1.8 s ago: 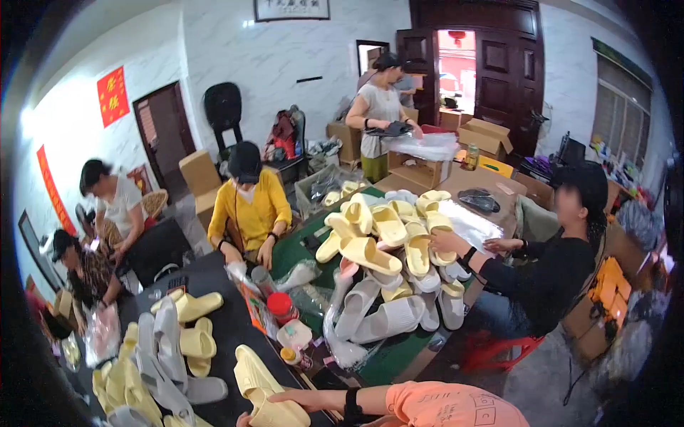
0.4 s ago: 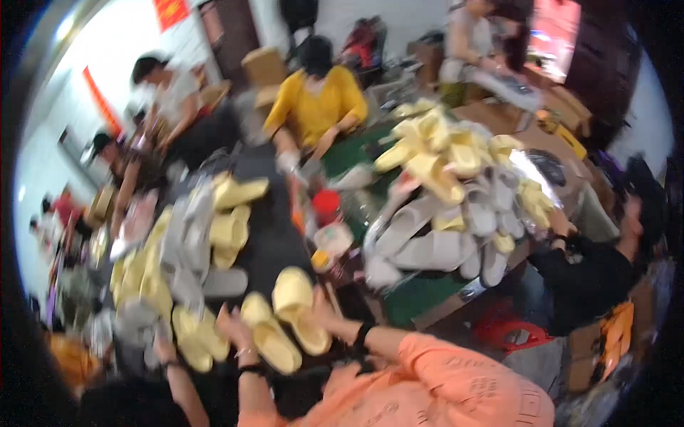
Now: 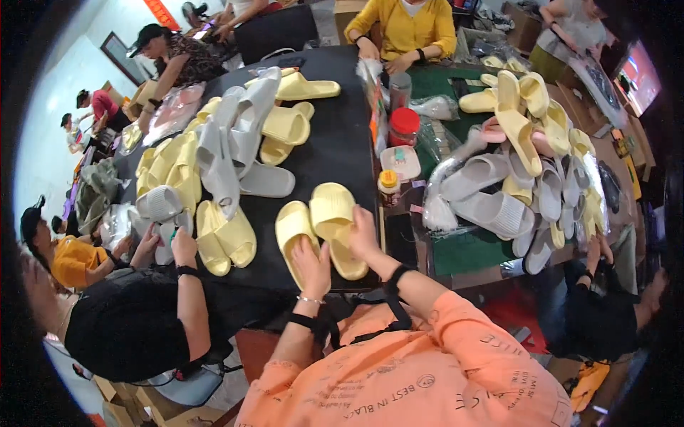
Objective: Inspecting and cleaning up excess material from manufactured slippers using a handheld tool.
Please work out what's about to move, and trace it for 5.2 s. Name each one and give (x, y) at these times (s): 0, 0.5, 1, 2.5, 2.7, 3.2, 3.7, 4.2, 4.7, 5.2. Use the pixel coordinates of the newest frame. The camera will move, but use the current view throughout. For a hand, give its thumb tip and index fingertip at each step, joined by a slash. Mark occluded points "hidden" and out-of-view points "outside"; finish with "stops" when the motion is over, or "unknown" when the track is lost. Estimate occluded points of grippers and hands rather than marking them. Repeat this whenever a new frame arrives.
thin clear plastic tie: hidden hidden hidden hidden (345, 285) (322, 265) (289, 222) (297, 207) (317, 201) (318, 203)
left hand: (323, 246)/(304, 237) (307, 234)/(292, 228) (311, 242)/(296, 232) (294, 243)/(295, 250) (325, 275)/(325, 282) (305, 256)/(306, 256) (289, 204)/(286, 206) (288, 199)/(289, 199) (314, 197)/(314, 198) (317, 197)/(314, 201)
right hand: (348, 224)/(354, 205) (455, 256)/(454, 255) (437, 234)/(437, 230) (469, 233)/(466, 226) (446, 227)/(444, 221) (335, 275)/(331, 282) (290, 234)/(285, 236) (329, 268)/(330, 268) (338, 266)/(336, 261) (339, 262)/(337, 256)

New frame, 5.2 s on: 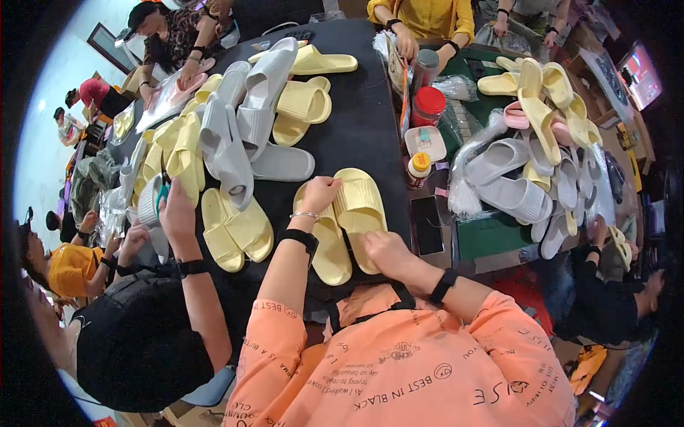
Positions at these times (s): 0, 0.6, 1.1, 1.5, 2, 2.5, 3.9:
thin clear plastic tie: (344, 187) (336, 172) (327, 171) (327, 181) (327, 180) (330, 179) hidden
left hand: (342, 180)/(336, 184) (339, 169)/(339, 172) (319, 175)/(325, 166) (315, 175)/(318, 173) (319, 176)/(323, 174) (325, 178)/(327, 176) (310, 183)/(308, 172)
right hand: (370, 251)/(368, 245) (355, 225)/(350, 215) (334, 179)/(331, 180) (334, 183)/(335, 183) (333, 182)/(333, 182) (334, 181)/(335, 181) (334, 247)/(335, 230)

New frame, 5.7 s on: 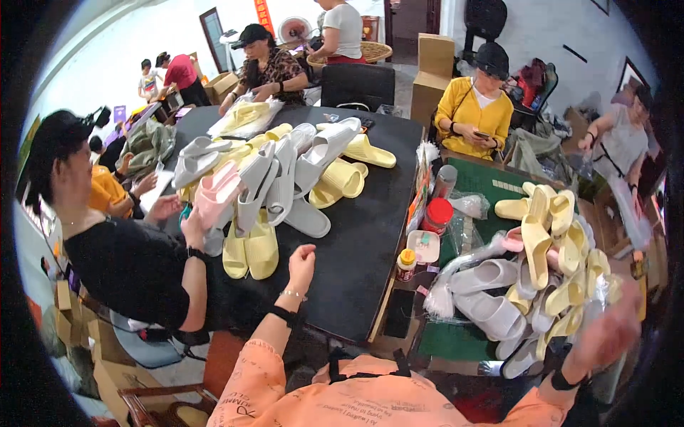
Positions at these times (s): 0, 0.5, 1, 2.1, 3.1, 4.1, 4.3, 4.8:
light grey ribbed slipper: (263, 181) (282, 190) (279, 186) (381, 238) (359, 279) stops
light grey ribbed slipper: (249, 179) (271, 183) (268, 181) (342, 267) (320, 278) stops
left hand: (312, 254)/(313, 248) (267, 210)/(280, 216) (270, 209)/(275, 205) (320, 293)/(332, 285) (316, 236)/(317, 225) (371, 310)/(378, 298) (424, 332)/(432, 321) (449, 329)/(445, 328)

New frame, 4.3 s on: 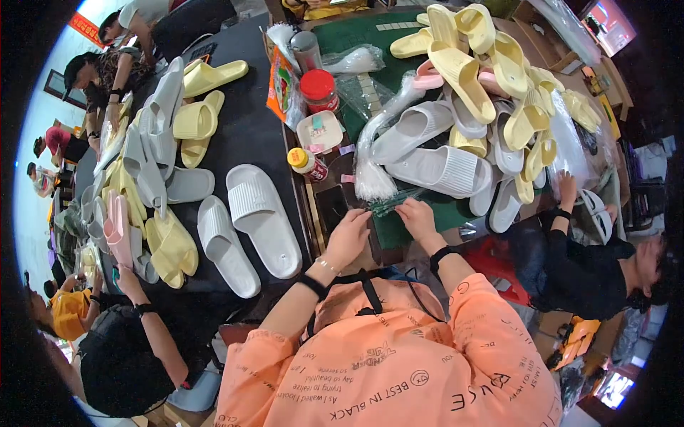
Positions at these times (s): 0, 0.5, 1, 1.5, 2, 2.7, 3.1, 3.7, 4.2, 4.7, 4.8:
thin clear plastic tie: (384, 209) (397, 206) (326, 235) (228, 271) (225, 237) (230, 208) (225, 178) (252, 186) (260, 184) (258, 181) (260, 179)
left hand: (368, 230)/(369, 214) (394, 210)/(388, 210) (321, 240)/(321, 240) (225, 277)/(226, 280) (208, 225)/(212, 222) (224, 194)/(227, 195) (219, 178)/(225, 176) (250, 182)/(248, 189) (258, 185)/(257, 184) (257, 179)/(258, 184) (258, 178)/(258, 183)
right hand: (400, 211)/(402, 210) (403, 210)/(404, 206) (419, 198)/(418, 187) (386, 199)/(386, 193) (243, 256)/(244, 264) (227, 239)/(227, 243) (290, 253)/(289, 250) (268, 236)/(266, 226) (270, 234)/(271, 230) (265, 234)/(270, 231) (266, 228)/(270, 225)

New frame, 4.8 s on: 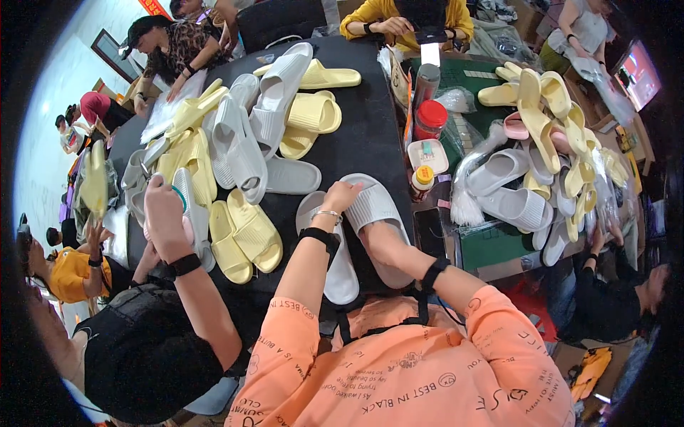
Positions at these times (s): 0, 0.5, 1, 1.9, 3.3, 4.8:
light grey ribbed slipper: (376, 227) (376, 227) (376, 227) (376, 227) (376, 227) (503, 173)
light grey ribbed slipper: (335, 252) (335, 252) (335, 252) (335, 252) (335, 252) (472, 191)
thin clear plastic tie: (364, 188) (348, 188) (325, 195) (334, 193) (338, 193) hidden
left hand: (361, 187)/(355, 192) (337, 186)/(345, 189) (309, 183)/(323, 180) (326, 192)/(330, 190) (333, 192)/(338, 193) (329, 243)/(340, 234)
right hand: (366, 236)/(368, 235) (356, 209)/(356, 200) (335, 194)/(337, 195) (343, 194)/(342, 188) (341, 194)/(342, 196) (496, 220)/(498, 202)

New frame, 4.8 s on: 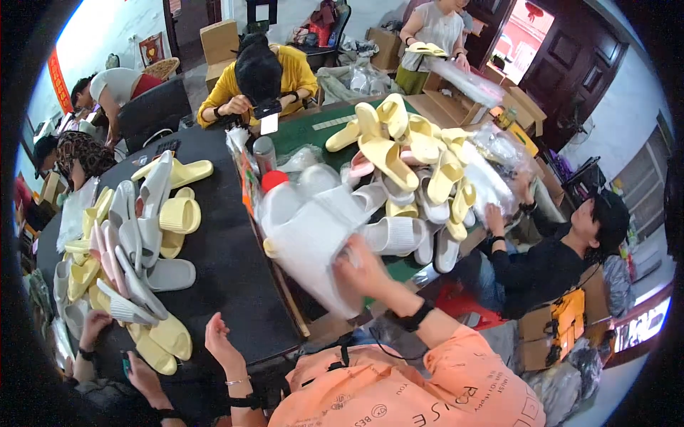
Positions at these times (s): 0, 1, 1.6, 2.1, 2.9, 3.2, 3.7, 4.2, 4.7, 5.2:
light grey ribbed slipper: (335, 219) (465, 182) (443, 171) hidden hidden hidden hidden hidden hidden hidden
light grey ribbed slipper: (302, 248) (445, 199) hidden hidden hidden hidden hidden hidden hidden hidden
light grey ribbed slipper: (124, 306) (124, 306) (125, 308) (114, 297) (200, 292) (220, 304) (230, 300) (246, 303) stops
light grey ribbed slipper: (140, 286) (140, 286) (143, 274) (138, 269) (246, 333) (245, 344) (243, 338) (221, 325) stops
left hand: (210, 324)/(218, 315) (264, 324)/(266, 317) (144, 310)/(154, 312) (153, 303)/(147, 302) (182, 316)/(169, 301) (195, 301)/(191, 299) (240, 352)/(211, 342) (213, 335)/(193, 319) (317, 321)/(320, 310) (344, 297)/(341, 286)
right hand: (342, 263)/(340, 247) (448, 179)/(452, 166) (444, 192)/(449, 180) (354, 243)/(346, 228) (261, 323)/(253, 318) (276, 303)/(272, 296) (264, 302)/(259, 276) (296, 310)/(294, 299) (355, 280)/(354, 275) (357, 285)/(357, 282)

